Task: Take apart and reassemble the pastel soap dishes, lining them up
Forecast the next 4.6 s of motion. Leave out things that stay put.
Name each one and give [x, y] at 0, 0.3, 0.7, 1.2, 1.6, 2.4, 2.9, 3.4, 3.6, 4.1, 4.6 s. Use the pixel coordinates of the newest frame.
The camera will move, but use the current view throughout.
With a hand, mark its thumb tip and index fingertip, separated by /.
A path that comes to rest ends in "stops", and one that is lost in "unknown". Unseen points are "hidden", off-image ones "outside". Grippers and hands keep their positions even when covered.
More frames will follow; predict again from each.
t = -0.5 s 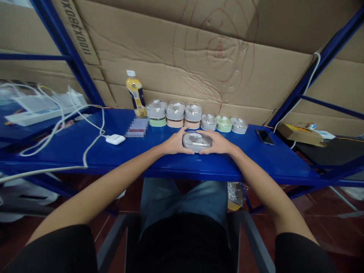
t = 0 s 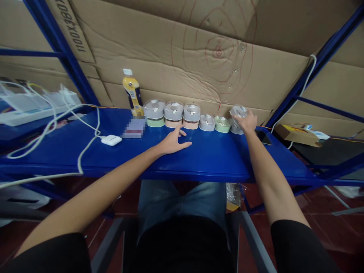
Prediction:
gray soap dish body: [207, 123] [207, 123] [206, 124] [212, 140] [196, 145] [193, 142] [178, 128] [188, 132] [194, 141] [193, 142] [196, 143]
clear soap dish lid: [207, 120] [207, 120] [206, 120] [211, 136] [195, 141] [216, 135] [216, 136] [217, 130] [212, 126] [193, 139] [196, 140]
cream soap dish base: hidden hidden hidden [214, 150] [204, 156] [197, 148] [197, 148] [197, 148] [197, 148] [197, 148] [197, 152]
left hand: [191, 144]/[187, 126] [191, 144]/[188, 126] [191, 145]/[188, 127] [193, 150]/[188, 127] [192, 157]/[194, 129] [191, 152]/[193, 142] [179, 135]/[175, 131] [186, 140]/[185, 132] [193, 150]/[192, 130] [193, 153]/[190, 131] [191, 153]/[189, 128]
right hand: [233, 116]/[246, 111] [232, 118]/[246, 116] [199, 131]/[203, 117] [197, 136]/[208, 126] [189, 153]/[184, 130] [210, 139]/[214, 131] [209, 143]/[214, 130] [211, 137]/[216, 125] [206, 136]/[206, 119] [190, 149]/[181, 131] [200, 155]/[196, 132]

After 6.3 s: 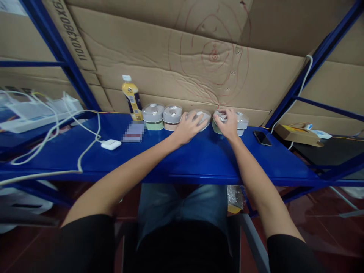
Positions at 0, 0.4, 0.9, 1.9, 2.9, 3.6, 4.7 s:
gray soap dish body: [198, 120] [197, 141] [193, 144] [177, 133] [193, 143] [194, 144] [205, 125]
clear soap dish lid: [198, 117] [197, 137] [194, 139] [215, 136] [193, 139] [194, 140] [206, 122]
left hand: [196, 130]/[208, 122] [188, 150]/[200, 138] [191, 156]/[191, 129] [176, 142]/[172, 137] [194, 156]/[192, 127] [194, 157]/[192, 129] [202, 130]/[201, 118]
right hand: [214, 115]/[216, 111] [193, 150]/[190, 133] [187, 150]/[190, 134] [210, 145]/[218, 136] [190, 152]/[186, 133] [190, 152]/[184, 134] [220, 126]/[220, 128]

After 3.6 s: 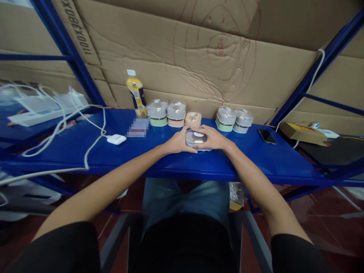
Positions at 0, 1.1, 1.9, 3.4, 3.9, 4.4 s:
gray soap dish body: [198, 140] [211, 122] stops
peach soap dish body: [193, 120] [194, 122] [196, 142] [195, 137] [198, 141] [198, 140]
clear soap dish lid: [198, 136] [210, 118] stops
clear soap dish lid: [193, 117] hidden [196, 139] [214, 122] [199, 137] [198, 136]
left hand: [198, 153]/[196, 125] [205, 127]/[205, 115] [197, 156]/[195, 129] [193, 144]/[193, 137] [198, 152]/[192, 125] [198, 154]/[192, 126]
right hand: [193, 148]/[188, 130] [224, 124]/[224, 125] [194, 157]/[189, 128] [208, 129]/[211, 118] [194, 148]/[191, 130] [194, 148]/[190, 131]

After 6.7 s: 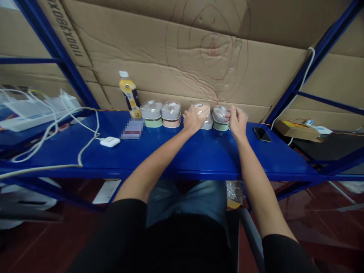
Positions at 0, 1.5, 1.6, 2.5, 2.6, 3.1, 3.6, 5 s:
gray soap dish body: [171, 111] [190, 118] [196, 126] [192, 140] [192, 140] [183, 127] [182, 131] [194, 140]
clear soap dish lid: [171, 108] [190, 114] [196, 122] [197, 131] [204, 125] [213, 122] [213, 133] [194, 136]
cream soap dish base: hidden hidden [197, 134] [190, 146] [190, 146] [190, 146] [190, 146] [195, 150]
left hand: [205, 119]/[195, 107] [188, 128]/[192, 111] [190, 136]/[198, 120] [190, 151]/[192, 128] [190, 149]/[193, 136] [183, 134]/[181, 131] [182, 137]/[179, 134] [192, 151]/[194, 128]
right hand: [233, 103]/[225, 110] [216, 113]/[215, 113] [206, 122]/[210, 113] [194, 142]/[196, 125] [199, 135]/[203, 120] [205, 126]/[209, 123] [206, 144]/[207, 130] [195, 150]/[188, 130]

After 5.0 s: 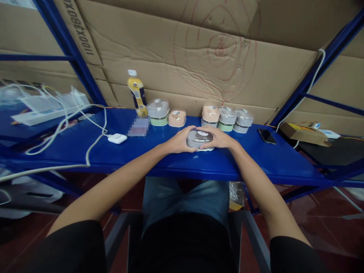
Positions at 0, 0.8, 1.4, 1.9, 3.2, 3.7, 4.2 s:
gray soap dish body: [199, 140] [194, 123] [197, 121] stops
peach soap dish body: [177, 118] [177, 118] [178, 118] [190, 139] [186, 131] [196, 134] [197, 140]
clear soap dish lid: [200, 136] [194, 121] [194, 116] stops
clear soap dish lid: [177, 115] [177, 115] [178, 115] [190, 136] [217, 134] [219, 134] [200, 135]
cream soap dish base: hidden hidden hidden [191, 149] [199, 147] stops
left hand: [197, 150]/[198, 128] [196, 133]/[188, 120] [186, 131]/[181, 117] [189, 151]/[184, 133] [184, 135]/[183, 133] [193, 142]/[193, 132] [197, 151]/[194, 128]
right hand: [199, 149]/[193, 130] [206, 131]/[207, 124] [206, 131]/[208, 128] [192, 149]/[192, 127] [212, 140]/[214, 129] [216, 143]/[217, 129] [198, 146]/[194, 128]

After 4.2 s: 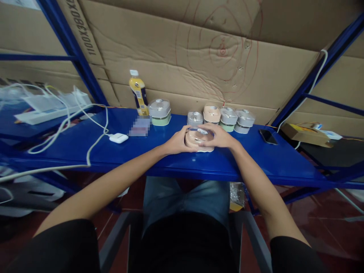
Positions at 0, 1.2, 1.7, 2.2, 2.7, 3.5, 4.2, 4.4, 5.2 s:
peach soap dish body: [198, 140] [192, 112] [196, 113] stops
gray soap dish body: [160, 109] [160, 109] [160, 109] [163, 110] [180, 101] [198, 142] [189, 131] [189, 131] [202, 140]
clear soap dish lid: [201, 135] [192, 108] [196, 109] stops
clear soap dish lid: hidden [159, 105] [159, 105] [163, 106] [180, 98] [207, 131] [219, 136] [219, 135] [202, 136]
cream soap dish base: hidden hidden hidden hidden [183, 110] [200, 146] stops
left hand: [198, 151]/[195, 128] [199, 115]/[184, 108] [198, 115]/[190, 106] [174, 106]/[157, 93] [184, 112]/[172, 91] [196, 151]/[200, 129] [186, 137]/[185, 136] [187, 140]/[184, 136] [200, 153]/[197, 119]
right hand: [199, 146]/[194, 128] [256, 112]/[258, 113] unknown

